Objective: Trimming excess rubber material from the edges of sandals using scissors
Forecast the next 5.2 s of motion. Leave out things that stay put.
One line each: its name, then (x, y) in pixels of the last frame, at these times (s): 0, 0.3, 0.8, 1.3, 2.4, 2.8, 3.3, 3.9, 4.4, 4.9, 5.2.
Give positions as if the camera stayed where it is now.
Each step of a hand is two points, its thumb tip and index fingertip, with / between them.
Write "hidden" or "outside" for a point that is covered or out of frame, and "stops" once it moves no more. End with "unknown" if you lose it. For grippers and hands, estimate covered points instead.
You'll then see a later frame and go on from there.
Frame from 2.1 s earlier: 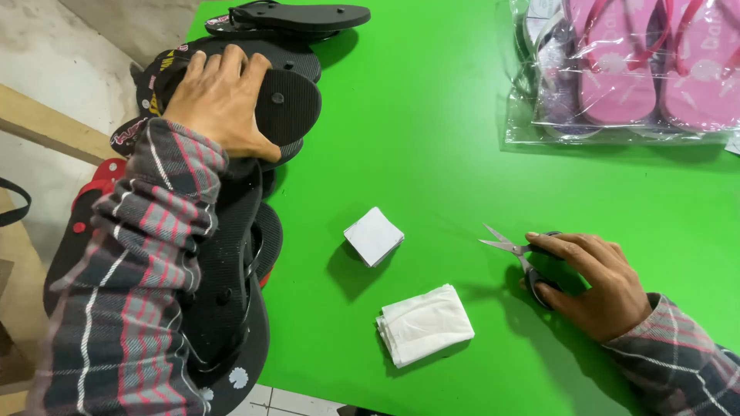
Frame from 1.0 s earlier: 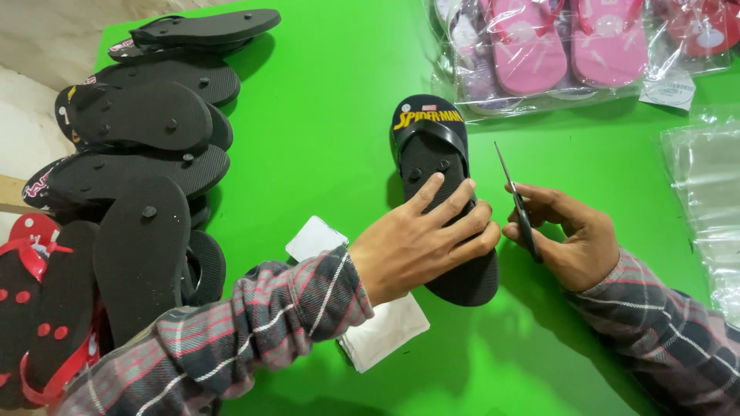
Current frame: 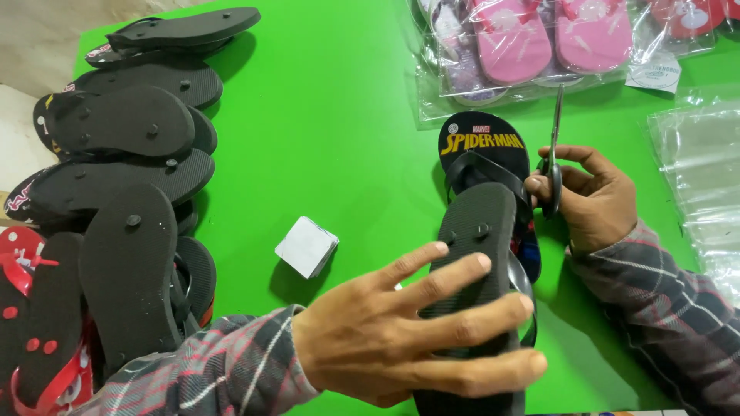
small black-handled scissors: (553, 162) (553, 155) (556, 150) (528, 170) (528, 169) (527, 174) (528, 161) (533, 159) (543, 159) (525, 189) (527, 194)
black Spider-Man sandal, left foot: (472, 300) (370, 163) (381, 177) (399, 198) (399, 198) (399, 198) (399, 198) (399, 198) (399, 198) (387, 182) (390, 182)
stack of square white labels: (306, 246) (306, 246) (306, 246) (306, 246) (306, 246) (306, 246) (306, 246) (267, 214) (256, 216) stops
left hand: (457, 355)/(532, 367) (373, 232)/(370, 108) (373, 150)/(356, 110) (385, 214)/(371, 170) (220, 360)/(179, 352) (204, 348)/(168, 336) (340, 254)/(309, 196) (288, 220)/(265, 187) (427, 296)/(418, 228) (387, 237)/(403, 225) (388, 239)/(402, 229)
right hand: (533, 180)/(544, 153) (530, 176)/(544, 150) (533, 176)/(554, 137) (524, 197)/(539, 152) (518, 193)/(543, 147) (524, 195)/(535, 153) (532, 184)/(538, 148) (523, 182)/(540, 145) (531, 184)/(556, 139) (523, 208)/(535, 173) (511, 218)/(534, 177)

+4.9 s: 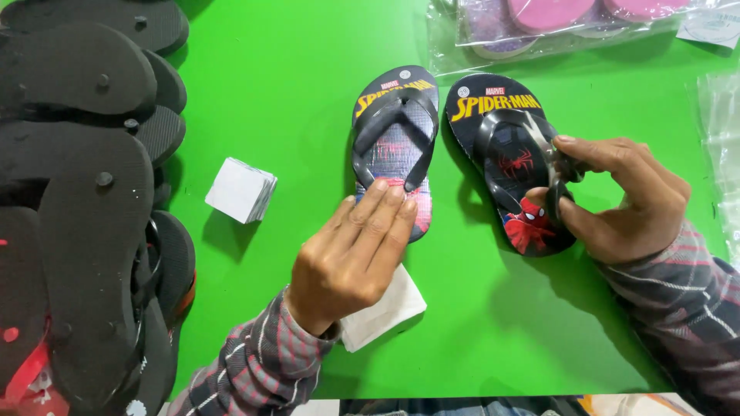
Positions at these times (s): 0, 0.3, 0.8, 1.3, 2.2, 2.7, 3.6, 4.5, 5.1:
small black-handled scissors: (552, 164) (554, 170) (537, 189) (549, 167) (490, 274) (502, 238) (497, 246) stops
black Spider-Man sandal, left foot: (394, 153) (399, 154) (421, 154) (464, 181) (420, 222) (373, 193) (370, 194) (372, 196) (363, 199)
left hand: (395, 220)/(414, 206) (398, 225)/(416, 214) (412, 252)/(413, 254) (461, 326)/(448, 321) (439, 263)/(337, 142) (345, 206)/(308, 150) (348, 212)/(310, 156) (351, 219)/(309, 159) (348, 235)/(302, 159)
right hand: (546, 185)/(567, 145) (532, 196)/(566, 150) (512, 221)/(532, 167) (507, 213)/(529, 168) (476, 258)/(495, 256) (508, 256)/(512, 214) (504, 263)/(503, 226) (512, 261)/(501, 229) (504, 262)/(503, 229)

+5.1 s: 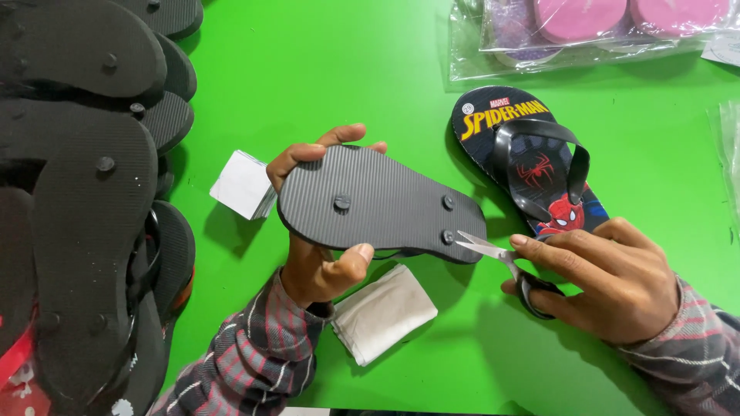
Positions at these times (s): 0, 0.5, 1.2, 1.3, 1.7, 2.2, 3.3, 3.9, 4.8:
small black-handled scissors: (511, 260) (528, 262) (527, 252) (523, 258) (536, 260) (533, 258) (509, 272) (508, 273) (507, 259)
black Spider-Man sandal, left foot: (379, 205) (396, 214) (405, 200) (409, 199) (426, 217) (420, 213) (385, 205) (388, 205) (388, 195)
left hand: (365, 243)/(322, 160) (378, 224)/(331, 175) (336, 175)/(326, 153) (332, 174)/(311, 129) (348, 180)/(356, 169) (400, 233)/(346, 146) (367, 225)/(308, 130) (372, 227)/(310, 131) (366, 208)/(296, 122)
right hand: (517, 277)/(520, 244) (516, 273)/(529, 242) (512, 277)/(536, 236) (508, 277)/(529, 238) (546, 254)/(544, 240) (522, 263)/(530, 245) (514, 283)/(507, 248) (502, 285)/(502, 246) (502, 279)/(504, 233)

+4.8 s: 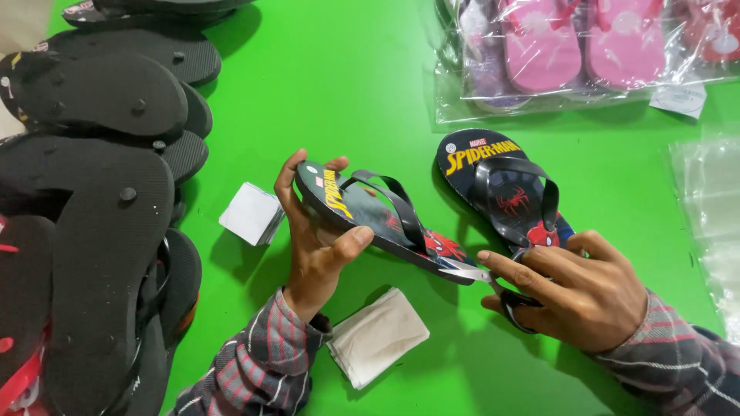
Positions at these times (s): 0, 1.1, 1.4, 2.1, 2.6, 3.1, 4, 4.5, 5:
small black-handled scissors: (491, 280) (509, 225) (501, 234) stops
black Spider-Man sandal, left foot: (383, 221) (395, 172) (380, 174) (388, 179) stops
left hand: (364, 232)/(303, 158) (354, 171)/(310, 111) (347, 172)/(317, 113) (351, 176)/(322, 122) (348, 175)/(321, 128) (351, 172)/(322, 127) stops
right hand: (488, 299)/(486, 255) (497, 243)/(511, 198) (481, 252)/(498, 205) (482, 255)/(493, 212) (481, 252)/(493, 203) (488, 251)/(498, 209) stops

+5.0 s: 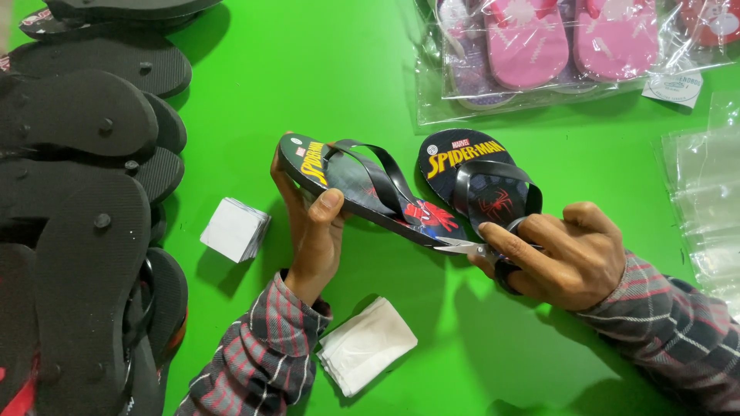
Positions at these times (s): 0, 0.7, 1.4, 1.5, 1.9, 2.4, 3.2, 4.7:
small black-handled scissors: (486, 251) (486, 249) (485, 251) (485, 251) (483, 251) (484, 250) (519, 287) (529, 258)
black Spider-Man sandal, left foot: (369, 192) (369, 191) (368, 194) (368, 194) (368, 194) (369, 195) (424, 196) (409, 184)
left hand: (335, 193)/(296, 141) (339, 194)/(290, 140) (350, 205)/(285, 143) (349, 203)/(285, 143) (353, 206)/(286, 144) (348, 210)/(287, 143) (372, 193)/(341, 135) (438, 279)/(406, 212)
right hand: (474, 257)/(485, 223) (475, 255)/(486, 222) (471, 262)/(482, 222) (472, 261)/(484, 224) (466, 269)/(481, 223) (473, 256)/(486, 227) (488, 265)/(503, 253) (486, 276)/(507, 225)

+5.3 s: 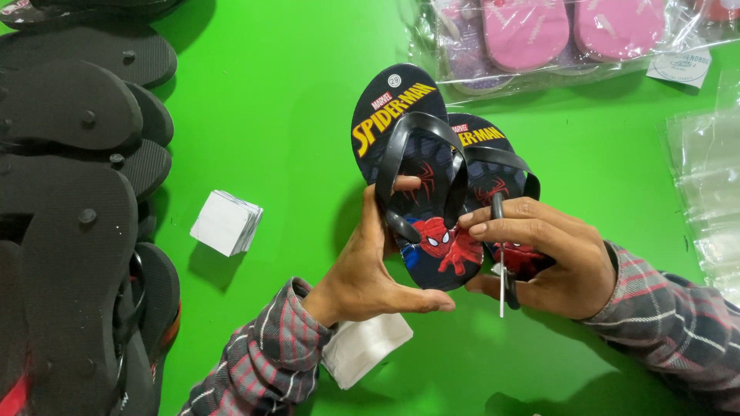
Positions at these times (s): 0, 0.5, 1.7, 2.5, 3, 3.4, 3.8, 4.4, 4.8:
left hand: (452, 304)/(418, 181) (444, 283)/(423, 196) (426, 280)/(403, 194) (432, 279)/(400, 179) (430, 281)/(396, 188) (430, 280)/(396, 189) (433, 287)/(400, 193) stops
right hand: (468, 290)/(476, 233) (469, 292)/(479, 231) (519, 244)/(483, 216) (522, 247)/(484, 215) (514, 253)/(482, 220) (511, 248)/(483, 221) (504, 259)/(483, 222) (500, 252)/(483, 222) (505, 256)/(483, 223)

